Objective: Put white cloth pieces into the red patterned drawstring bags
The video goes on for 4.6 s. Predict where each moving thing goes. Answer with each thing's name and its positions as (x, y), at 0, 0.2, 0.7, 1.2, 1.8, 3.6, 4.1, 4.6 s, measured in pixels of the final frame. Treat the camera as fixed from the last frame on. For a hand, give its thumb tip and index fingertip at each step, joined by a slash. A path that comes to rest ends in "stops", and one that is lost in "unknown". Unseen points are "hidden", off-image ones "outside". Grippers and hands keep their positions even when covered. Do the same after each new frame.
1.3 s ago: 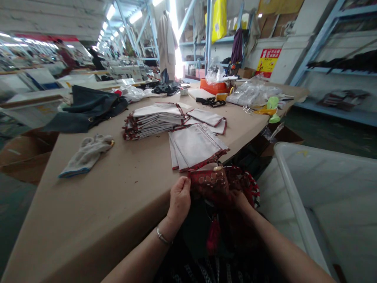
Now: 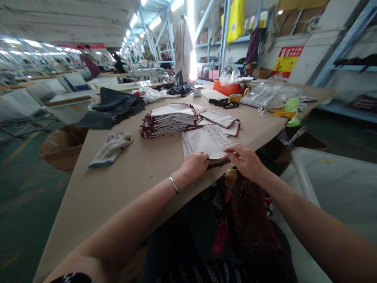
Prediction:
red patterned pouch with white lining: (205, 145) (203, 144) (203, 146) (201, 143) (197, 141) (229, 186) (220, 192) (260, 114)
left hand: (209, 160)/(207, 165) (206, 159)/(207, 163) (209, 166)/(208, 161) (203, 159)/(205, 161) (181, 143)/(179, 141) (222, 191)/(222, 183) (208, 187)/(210, 189) (220, 141)/(229, 137)
right hand: (228, 154)/(225, 154) (212, 156)/(209, 156) (216, 154)/(214, 156) (210, 159)/(207, 156) (215, 151)/(209, 151) unknown

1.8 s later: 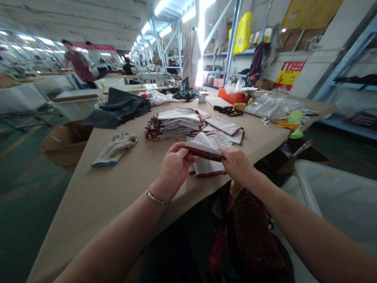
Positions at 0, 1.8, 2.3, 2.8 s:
red patterned pouch with white lining: (205, 147) (233, 195) (224, 201) (273, 126)
left hand: (189, 149)/(187, 146) (226, 200)/(226, 192) (212, 195)/(214, 197) (239, 152)/(246, 147)

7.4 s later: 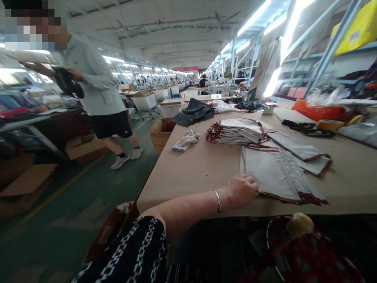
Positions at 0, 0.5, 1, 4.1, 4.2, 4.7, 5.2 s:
red patterned pouch with white lining: (266, 173) (267, 171) (257, 175) (342, 265) (329, 265) (314, 264) (314, 264)
red patterned pouch with white lining: hidden hidden hidden (266, 166) (266, 166) (266, 166) (263, 158)
left hand: (256, 193)/(251, 192) (253, 181)/(253, 183) (248, 187)/(248, 191) (259, 186)/(259, 185) (259, 186)/(258, 185) (253, 181)/(254, 184) (247, 170)/(250, 172)

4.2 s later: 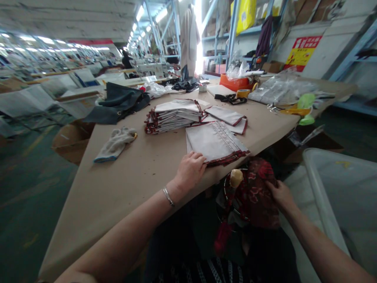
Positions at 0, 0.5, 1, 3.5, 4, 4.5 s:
red patterned pouch with white lining: (260, 193) (250, 207) (250, 207) (250, 207) (250, 207) hidden
red patterned pouch with white lining: (207, 144) (207, 144) (204, 137) (236, 179) (232, 167) (266, 194)
left hand: (206, 164)/(206, 164) (201, 161)/(202, 164) (192, 154)/(196, 155) (232, 187)/(232, 182) (224, 181)/(227, 181) (211, 160)/(212, 155)
right hand: (266, 180)/(268, 181) (220, 154)/(216, 152) (226, 137)/(218, 129) unknown

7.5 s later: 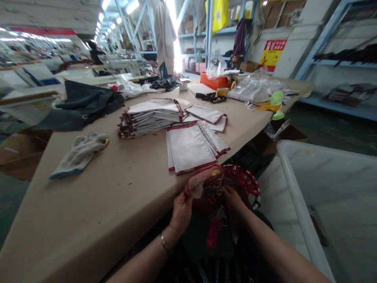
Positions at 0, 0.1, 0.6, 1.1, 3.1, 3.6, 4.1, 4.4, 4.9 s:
red patterned pouch with white lining: (206, 189) (209, 190) (272, 151) (238, 198) (241, 213) (241, 213) (241, 213) (241, 213) hidden
red patterned pouch with white lining: (190, 149) (190, 149) (190, 149) (189, 148) (218, 188) (220, 174) (208, 188) (235, 153) (238, 195)
left hand: (197, 189)/(199, 191) (196, 195)/(197, 200) (177, 160)/(179, 159) (181, 172)/(184, 173) (213, 189)/(212, 197) (213, 179)/(214, 176) (195, 198)/(193, 201) (202, 156)/(196, 153) (209, 143)/(203, 142)
right hand: (220, 185)/(218, 184) (223, 183)/(219, 179) (269, 138)/(262, 139) (244, 173)/(246, 168) unknown

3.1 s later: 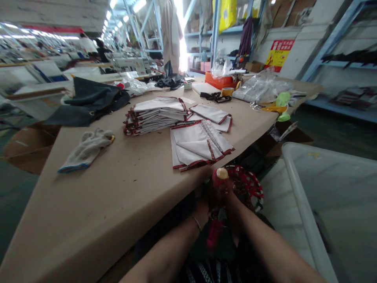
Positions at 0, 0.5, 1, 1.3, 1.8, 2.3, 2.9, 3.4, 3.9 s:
red patterned pouch with white lining: (220, 189) (224, 174) (211, 188) (241, 153) (241, 196) (237, 203) stops
red patterned pouch with white lining: (193, 145) (193, 145) (193, 145) (193, 145) (190, 140) (189, 140) (188, 139) (191, 137) (197, 202)
left hand: (215, 189)/(215, 198) (217, 179)/(218, 176) (198, 198)/(196, 201) (207, 156)/(202, 153) (212, 143)/(207, 142) unknown

